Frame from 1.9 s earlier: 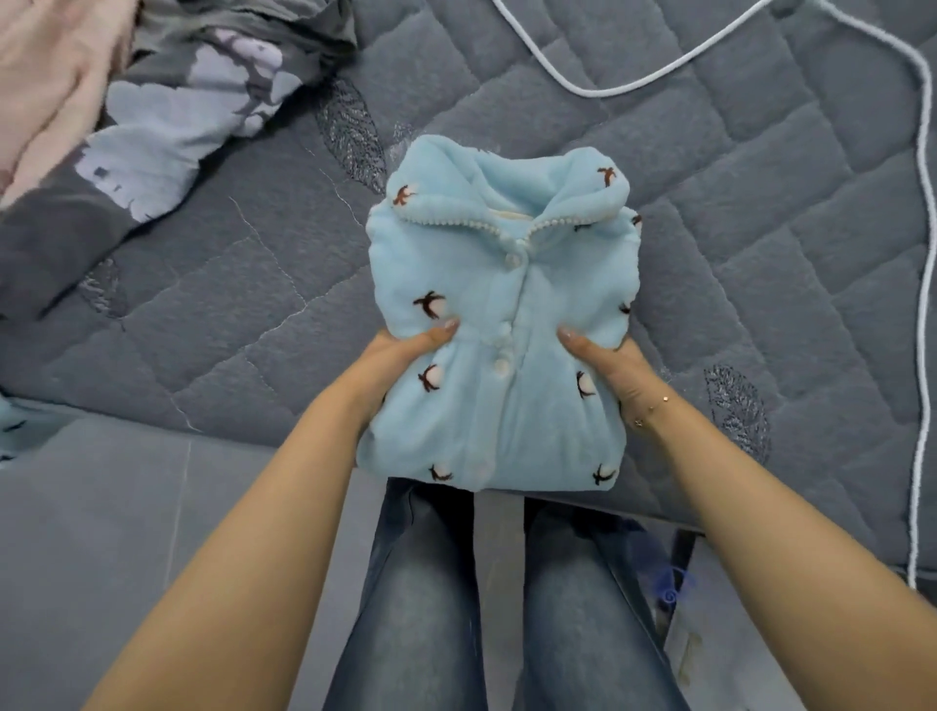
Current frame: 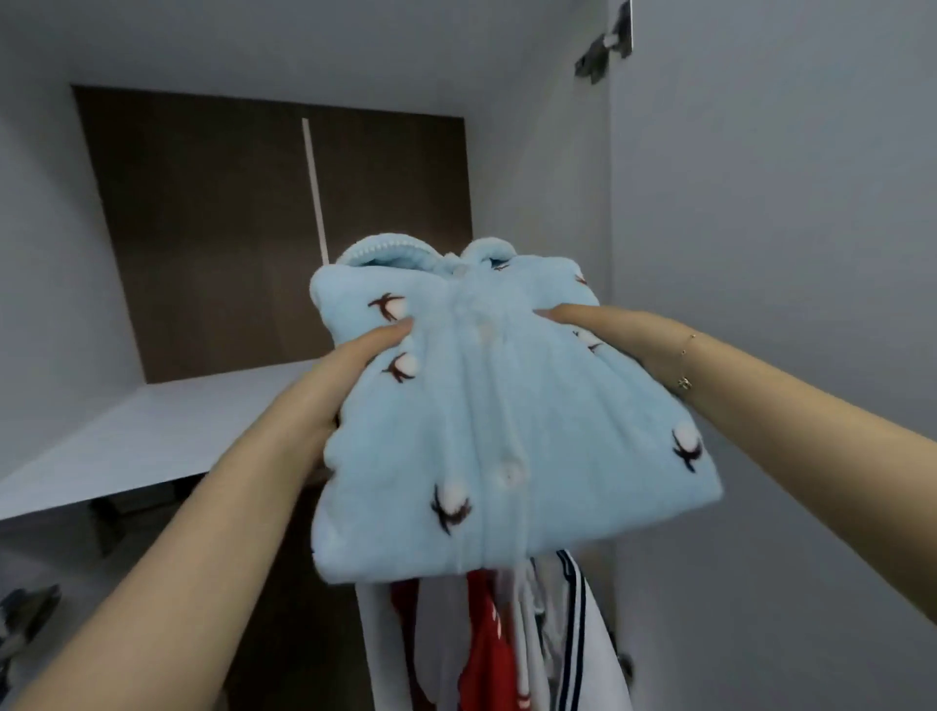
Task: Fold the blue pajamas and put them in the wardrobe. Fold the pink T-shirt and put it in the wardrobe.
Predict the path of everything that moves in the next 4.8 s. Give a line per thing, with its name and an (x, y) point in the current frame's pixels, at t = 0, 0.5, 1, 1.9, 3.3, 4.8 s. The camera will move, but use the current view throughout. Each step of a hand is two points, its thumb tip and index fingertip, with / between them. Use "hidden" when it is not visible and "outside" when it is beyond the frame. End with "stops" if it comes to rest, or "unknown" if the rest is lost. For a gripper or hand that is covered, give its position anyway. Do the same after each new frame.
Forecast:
light blue fleece pajama top: (495, 410) (490, 366) (488, 343) (575, 375) hidden hidden

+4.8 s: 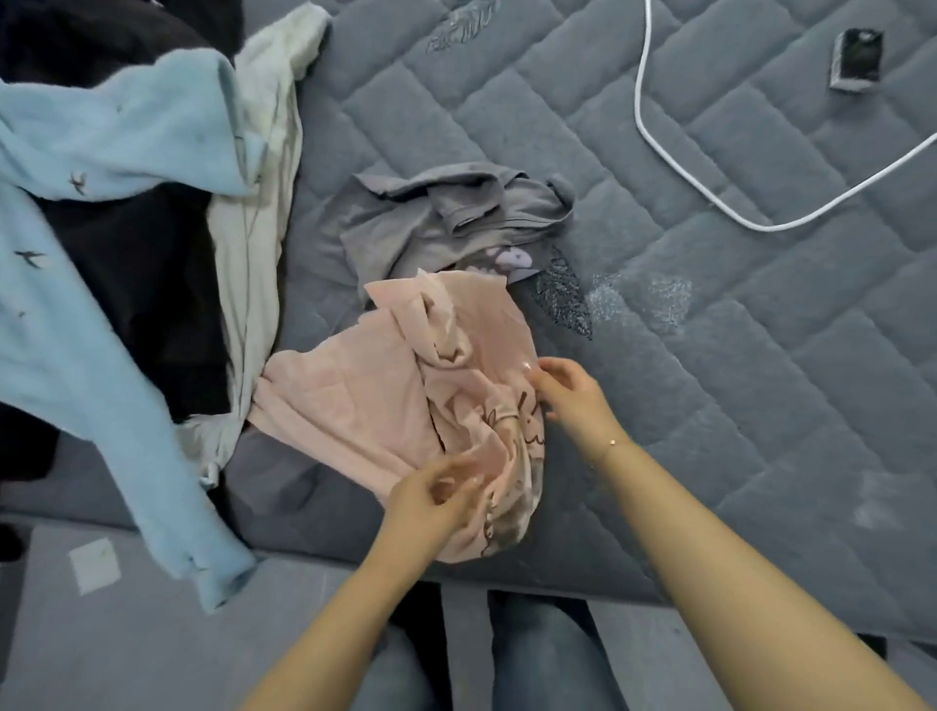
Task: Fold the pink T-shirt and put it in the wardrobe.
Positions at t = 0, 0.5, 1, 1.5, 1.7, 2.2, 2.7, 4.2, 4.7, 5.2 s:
pink T-shirt with cartoon print: (432, 425) (452, 429) (473, 448) (536, 526) (679, 698) hidden hidden hidden hidden hidden
left hand: (477, 479)/(485, 461) (476, 327)/(468, 318) (485, 399)/(494, 390) (531, 437)/(529, 448) (613, 496)/(590, 524) outside unknown
right hand: (524, 369)/(529, 367) (551, 398)/(549, 390) (553, 397)/(554, 404) (766, 469)/(739, 453) outside unknown

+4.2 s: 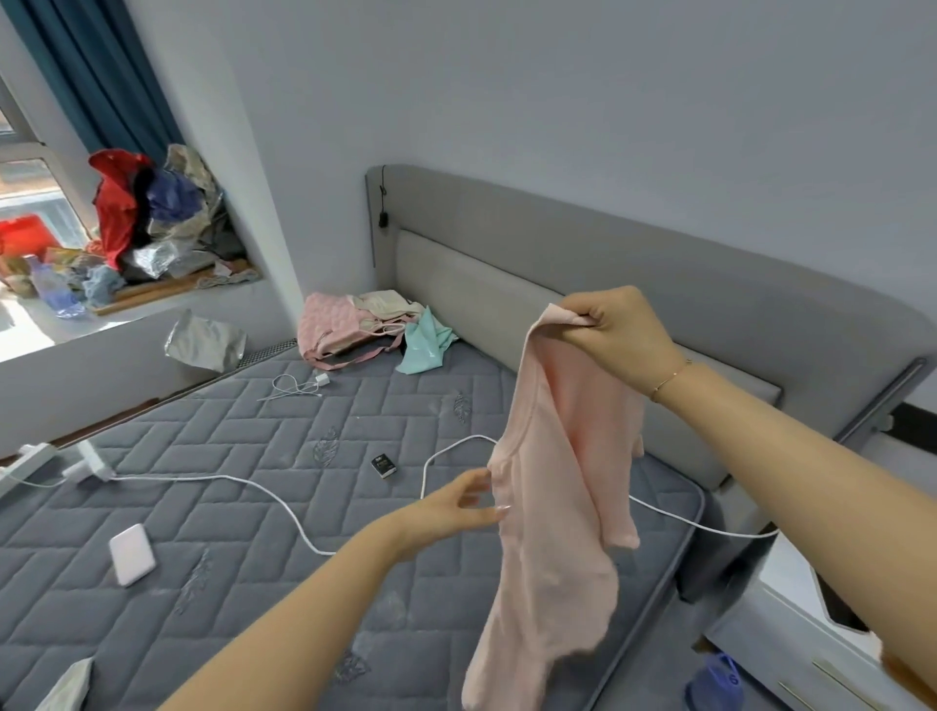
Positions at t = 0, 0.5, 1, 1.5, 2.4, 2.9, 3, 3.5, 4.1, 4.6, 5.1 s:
pink T-shirt with cartoon print: (564, 498) (611, 467) (545, 444) (441, 457) (486, 527) (537, 502) (536, 511) (515, 520) (501, 550) (505, 569) (506, 568)
left hand: (510, 511)/(503, 481) (535, 474)/(530, 472) (390, 239)/(359, 267) (223, 120)/(227, 176) (406, 338)/(385, 352) (495, 419)/(490, 425) (497, 430)/(494, 434) (531, 488)/(521, 475) (552, 544)/(542, 526) (588, 633)/(567, 605) (566, 644)/(566, 670)
right hand: (537, 325)/(568, 340) (635, 304)/(695, 324) (663, 265)/(742, 268) (718, 187)/(695, 253) (588, 440)/(587, 468) (595, 468)/(603, 478) (592, 473)/(597, 482) (567, 512)/(557, 499) (626, 544)/(630, 524) (660, 575)/(676, 589) (621, 528)/(620, 531)

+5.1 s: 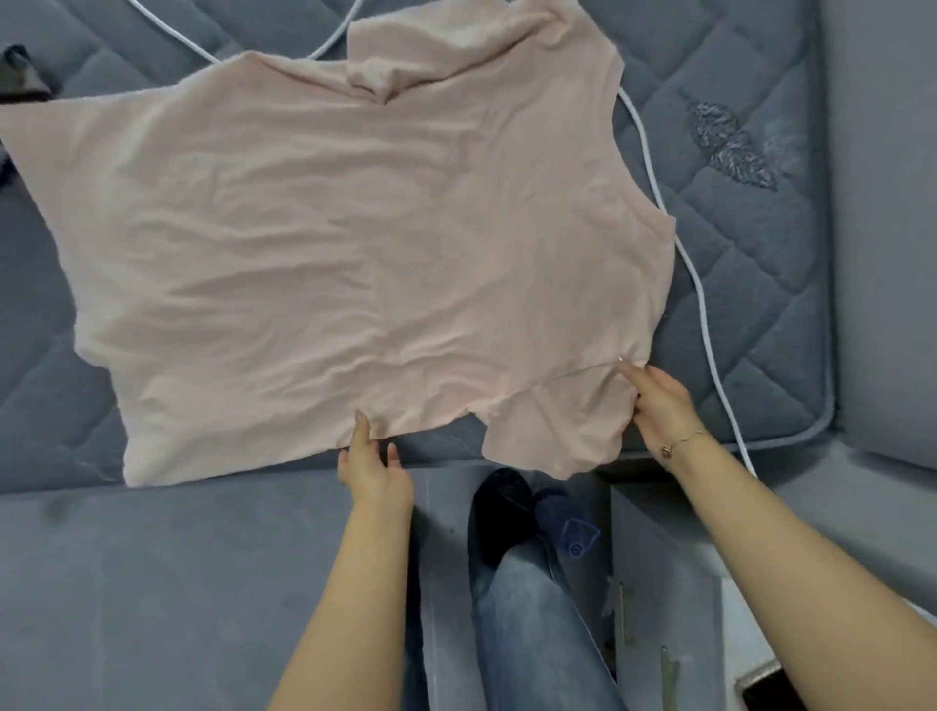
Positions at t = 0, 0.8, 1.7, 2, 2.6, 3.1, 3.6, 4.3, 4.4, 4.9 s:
pink T-shirt with cartoon print: (359, 257) (325, 202) (282, 185) (225, 183) (200, 186) (195, 179) (220, 167) (312, 163) (325, 167) (359, 171)
left hand: (366, 411)/(361, 424) (242, 280)/(231, 287) (114, 358)/(105, 363) (90, 367)/(72, 370) (144, 356)/(121, 345) (108, 415)/(97, 397) (135, 351)/(132, 365) (264, 290)/(267, 265) (331, 274)/(328, 247) (403, 204)/(404, 205)
right hand: (617, 360)/(615, 360) (555, 145)/(546, 161) (240, 298)/(236, 270) (195, 301)/(201, 294) (109, 282)/(127, 283) (107, 295)/(111, 305) (136, 253)/(153, 258) (368, 236)/(353, 218) (430, 225)/(412, 209) (493, 123)/(499, 192)

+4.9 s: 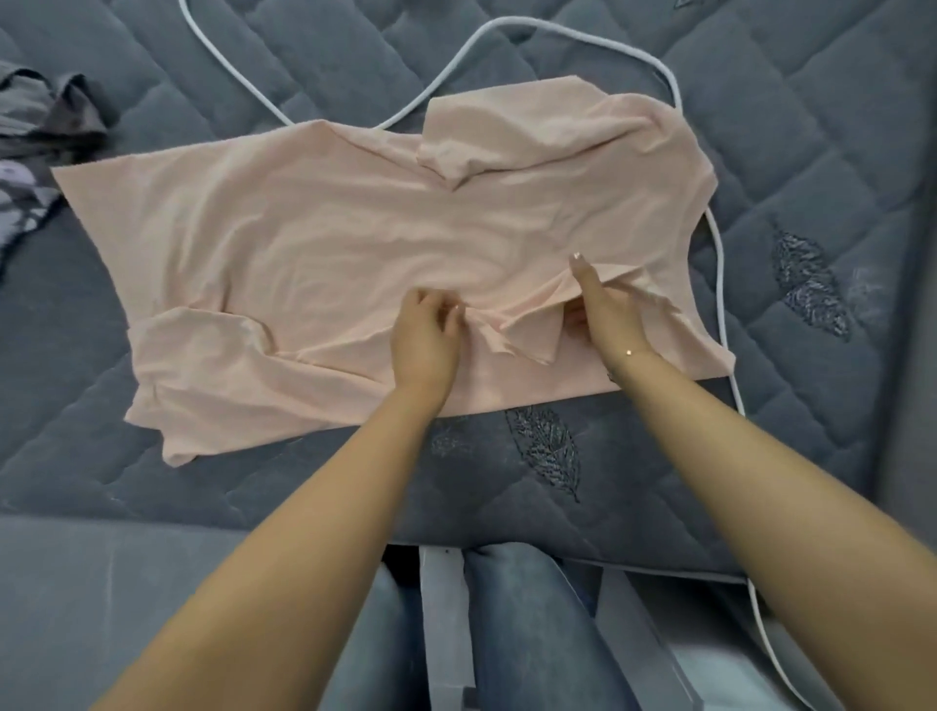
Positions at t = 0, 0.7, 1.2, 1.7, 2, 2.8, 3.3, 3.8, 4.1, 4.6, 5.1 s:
pink T-shirt with cartoon print: (417, 271) (430, 267) (426, 263) (417, 268) (406, 278) (413, 310) (373, 312) (368, 321) (325, 323) (359, 328) (381, 321)
left hand: (457, 306)/(458, 303) (487, 330)/(481, 342) (447, 254)/(436, 217) (375, 159)/(343, 135) (311, 199)/(315, 185) (231, 230)/(183, 210) (124, 232)/(121, 246) (169, 228)/(143, 194) (102, 281)/(91, 258) (149, 298)/(148, 273) (114, 294)/(119, 255)
right hand: (568, 255)/(558, 304) (627, 277)/(625, 295) (619, 257)/(615, 239) (520, 133)/(523, 98) (586, 166)/(577, 157) (447, 310)/(434, 279) (297, 308)/(296, 300) (280, 309)/(278, 292) (263, 310)/(256, 300) (270, 375)/(258, 334) (293, 377)/(279, 335)

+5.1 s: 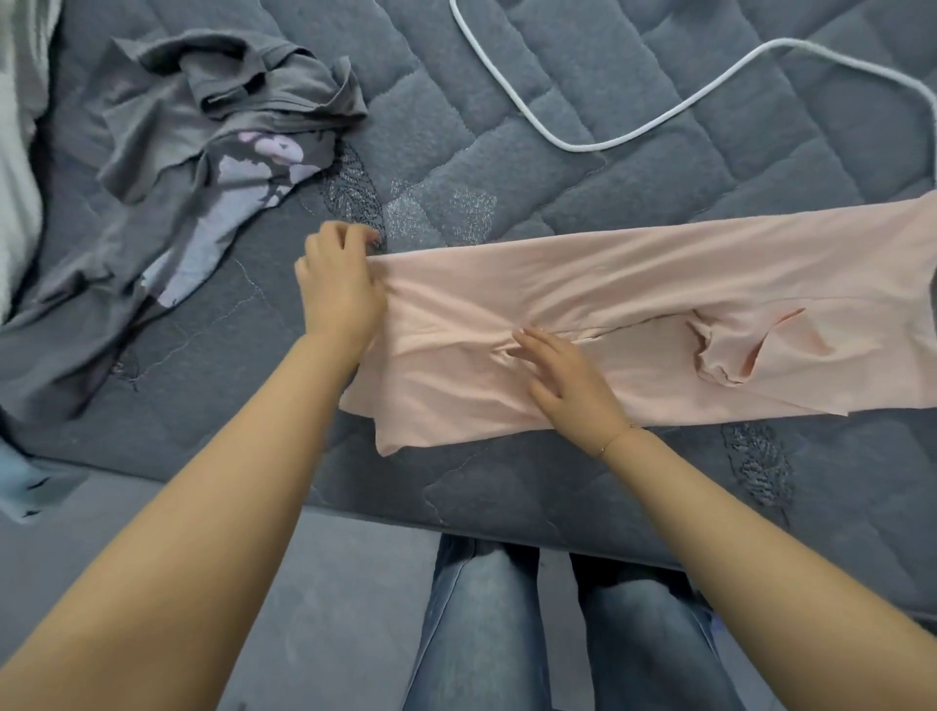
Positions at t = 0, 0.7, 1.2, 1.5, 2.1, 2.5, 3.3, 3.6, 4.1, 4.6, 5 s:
pink T-shirt with cartoon print: (644, 323) (646, 330) (707, 325) (691, 325) (752, 329) (782, 324) (505, 331) (473, 332) (455, 341) (459, 347) (414, 377)
left hand: (363, 276)/(368, 238) (791, 376)/(759, 338) (851, 301)/(819, 292) (797, 234)/(807, 207) (934, 184)/(932, 183) outside (327, 256)/(347, 258) (286, 262)/(318, 264) (364, 439)/(365, 452) (387, 389)/(401, 387) (341, 453)/(357, 437)
right hand: (531, 374)/(516, 330) (835, 372)/(849, 331) (869, 347)/(890, 349) (908, 363)/(927, 355) outside outside (386, 448)/(393, 452) (352, 450)/(351, 440) (447, 317)/(433, 308) (396, 297)/(400, 279) (371, 304)/(364, 299)

